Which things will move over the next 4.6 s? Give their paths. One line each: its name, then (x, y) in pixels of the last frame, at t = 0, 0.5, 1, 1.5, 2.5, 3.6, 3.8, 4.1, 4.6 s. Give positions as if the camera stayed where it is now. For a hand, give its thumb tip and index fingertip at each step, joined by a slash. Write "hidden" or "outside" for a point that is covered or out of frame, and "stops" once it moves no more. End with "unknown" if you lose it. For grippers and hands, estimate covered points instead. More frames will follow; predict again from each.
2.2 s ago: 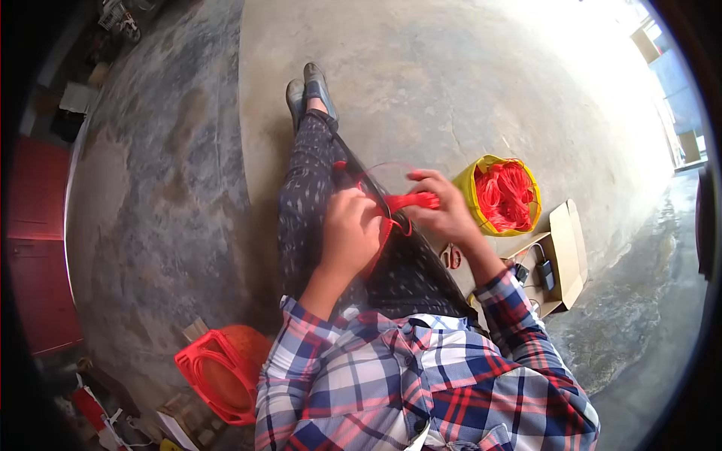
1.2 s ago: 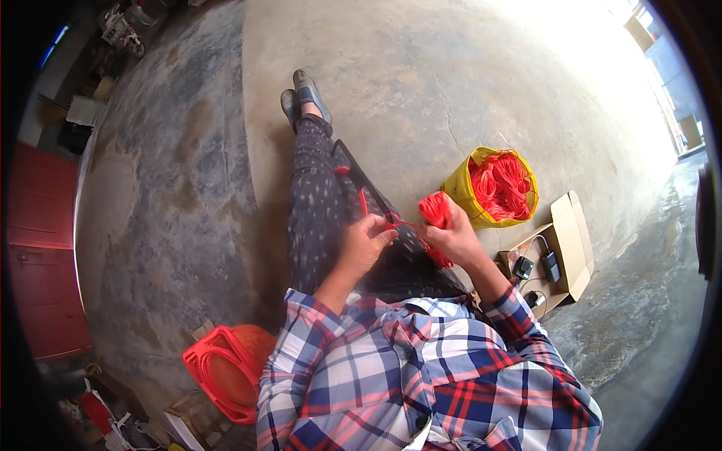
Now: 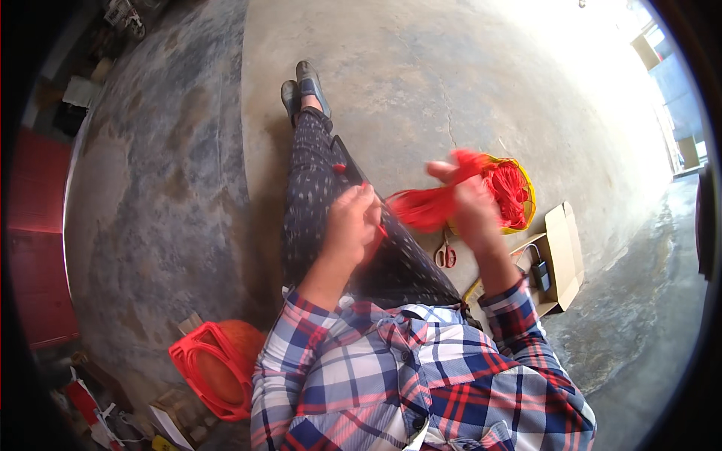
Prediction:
bundle of red cord: (446, 194) (404, 218) (469, 239) (378, 230) (548, 209) (415, 229) (417, 234) (418, 213) (385, 203)
black metal frame with red cord wrapping: (361, 194) (363, 194) (361, 193) (361, 191) (361, 181) (362, 180) (361, 179) (358, 177) (359, 172)
left hand: (372, 188)/(374, 201) (383, 201)/(378, 207) (369, 199)/(371, 214) (377, 227)/(380, 213) (390, 221)/(384, 222) (379, 223)/(369, 212) (380, 219)/(367, 202) (366, 185)/(365, 189) (374, 182)/(372, 198)
right hand: (462, 177)/(447, 156) (398, 212)/(393, 204) (459, 234)/(456, 238) (418, 223)/(397, 230) (577, 195)/(560, 182) (399, 236)/(397, 234) (406, 244)/(404, 242) (422, 222)/(413, 212) (377, 219)/(373, 193)

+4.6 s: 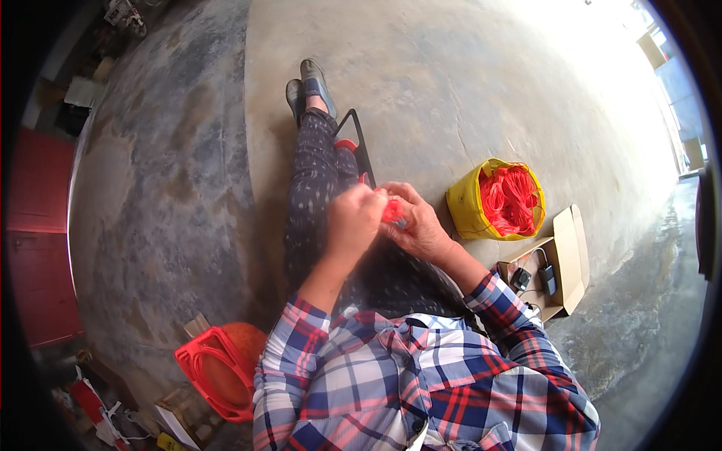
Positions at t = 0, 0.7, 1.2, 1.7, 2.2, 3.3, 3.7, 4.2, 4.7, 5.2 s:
bundle of red cord: (390, 211) (500, 254) (396, 225) (359, 204) (460, 193) (377, 211) (551, 173) (419, 201) (469, 238) (406, 218)
left hand: (379, 189)/(377, 206) (358, 187)/(369, 205) (398, 227)/(400, 213) (371, 208)/(368, 199) (392, 227)/(381, 223) (348, 180)/(344, 198) (368, 183)/(370, 200) (373, 192)/(377, 201) (370, 207)/(372, 209) (398, 207)/(404, 191)
right hand: (382, 227)/(378, 201) (508, 235)/(498, 243) (420, 237)/(398, 245) (385, 216)/(386, 200) (507, 199)/(484, 190) (389, 215)/(389, 194) (558, 158)/(551, 161) (409, 198)/(409, 203) (462, 238)/(461, 236) (414, 210)/(393, 249)

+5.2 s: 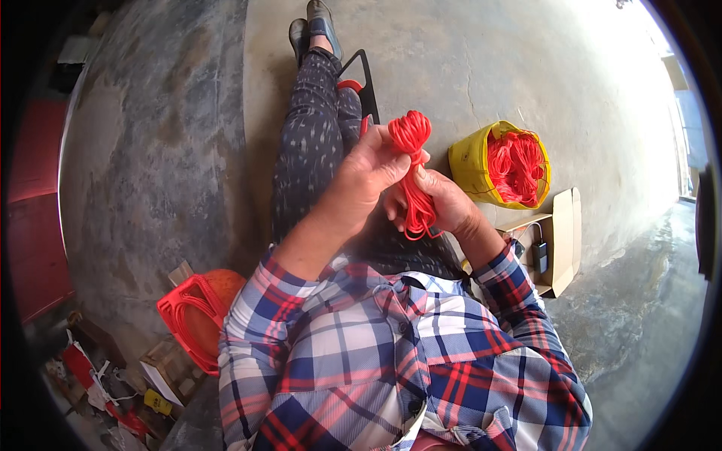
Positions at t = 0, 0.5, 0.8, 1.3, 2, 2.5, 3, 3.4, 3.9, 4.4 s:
bundle of red cord: (414, 169) (335, 163) (411, 150) (547, 188) (464, 214) (384, 178) (528, 151) (514, 230) (404, 193) (367, 158)
black metal frame with red cord wrapping: (363, 118) (363, 118) (371, 121) (372, 135) (377, 130) stops
left hand: (407, 156)/(416, 139) (348, 160)/(355, 153) (374, 151)/(368, 139) (394, 192)/(386, 185) (398, 174)/(382, 149) (367, 151)/(366, 162) (373, 149)/(373, 164) (364, 135)/(370, 161) (398, 185)/(396, 161) (372, 163)/(372, 151)
right hand: (424, 162)/(394, 202) (401, 150)/(397, 146) (410, 160)/(410, 145) (570, 184)/(555, 160) (452, 235)/(452, 214) (388, 186)/(386, 169) (552, 133)/(534, 133) (515, 218)/(509, 226) (430, 201)/(398, 206) (391, 168)/(394, 152)

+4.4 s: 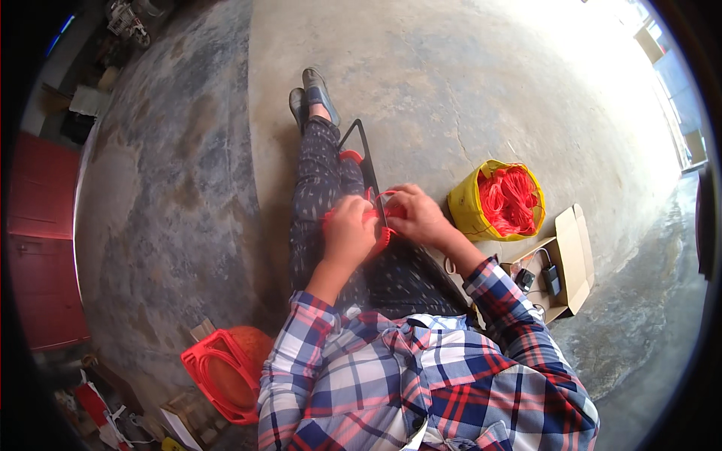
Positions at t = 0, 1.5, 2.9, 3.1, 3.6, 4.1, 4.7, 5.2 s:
bundle of red cord: (367, 214) (386, 224) (369, 221) (339, 223) (438, 196) (443, 242) (531, 213) (396, 234)
black metal frame with red cord wrapping: (368, 188) (363, 186) (366, 187) (366, 187) (364, 193) (378, 204) (367, 201) (371, 200)
left hand: (372, 218)/(371, 208) (360, 198)/(358, 214) (372, 213)/(376, 200) (360, 222)/(367, 211) (380, 221)/(373, 199) (390, 241)/(381, 210) (416, 247)/(411, 218) (377, 223)/(382, 234)
right hand: (390, 220)/(391, 205) (375, 230)/(375, 206) (431, 206)/(408, 208) (392, 222)/(388, 205) (475, 194)/(466, 189) (431, 233)/(430, 217) (534, 197)/(522, 181) (400, 239)/(394, 232)

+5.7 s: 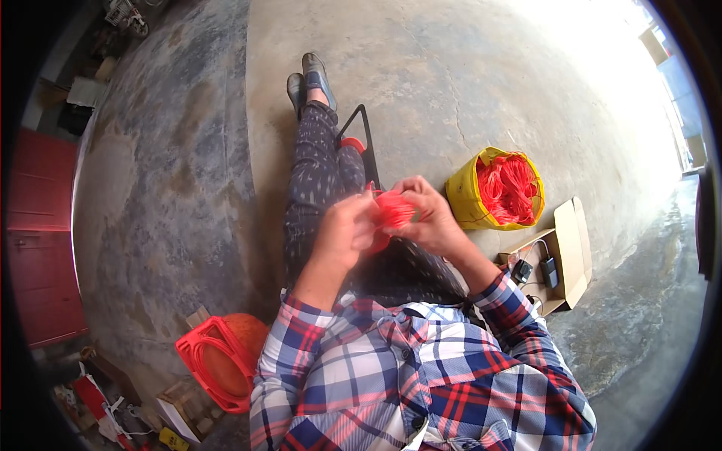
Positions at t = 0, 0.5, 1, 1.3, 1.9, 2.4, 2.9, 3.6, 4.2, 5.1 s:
bundle of red cord: (393, 211) (603, 217) (429, 223) (465, 233) (359, 207) (436, 203) (519, 226) (460, 241) (375, 215) (503, 232)
left hand: (365, 194)/(367, 203) (374, 195)/(382, 212) (376, 210)/(385, 214) (383, 217)/(381, 216) (348, 196)/(354, 177) (370, 211)/(361, 189) (385, 229)/(381, 197) (408, 223)/(403, 202) (364, 201)/(368, 211) (403, 227)/(397, 224)
right hand: (388, 224)/(388, 203) (617, 194)/(605, 199) (418, 221)/(416, 220) (459, 226)/(458, 230) (436, 193)/(419, 197) (448, 211)/(451, 204) (522, 202)/(523, 194) (453, 266)/(453, 251) (397, 232)/(392, 199) (518, 219)/(499, 217)

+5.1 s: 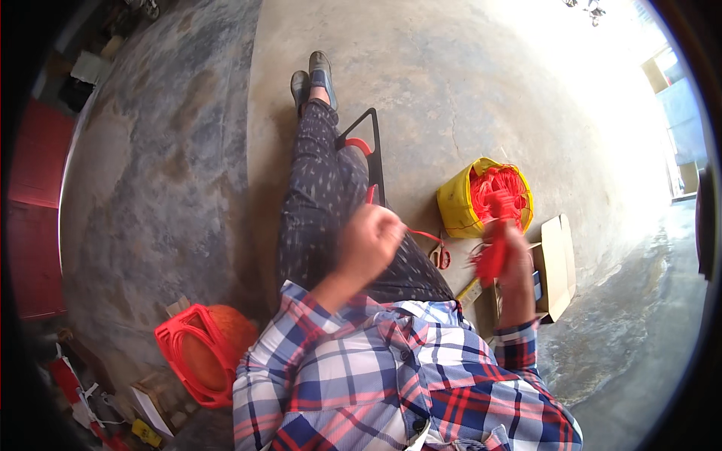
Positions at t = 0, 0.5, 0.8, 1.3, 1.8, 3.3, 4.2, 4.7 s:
bundle of red cord: (495, 237) (371, 210) (394, 207) (549, 217) (420, 245) (554, 238) (360, 222) (547, 267)
left hand: (398, 224)/(393, 222) (346, 202)/(360, 190) (374, 210)/(372, 202) (381, 220)/(380, 195) (380, 220)/(379, 196) (382, 211)/(382, 211) (371, 221)/(374, 202) (379, 216)/(382, 199)
right hand: (510, 224)/(492, 222) (428, 200)/(417, 197) (395, 220)/(398, 207) (561, 202)/(561, 187) (409, 248)/(408, 235) (566, 217)/(552, 225) (384, 229)/(384, 213) (592, 239)/(559, 220)

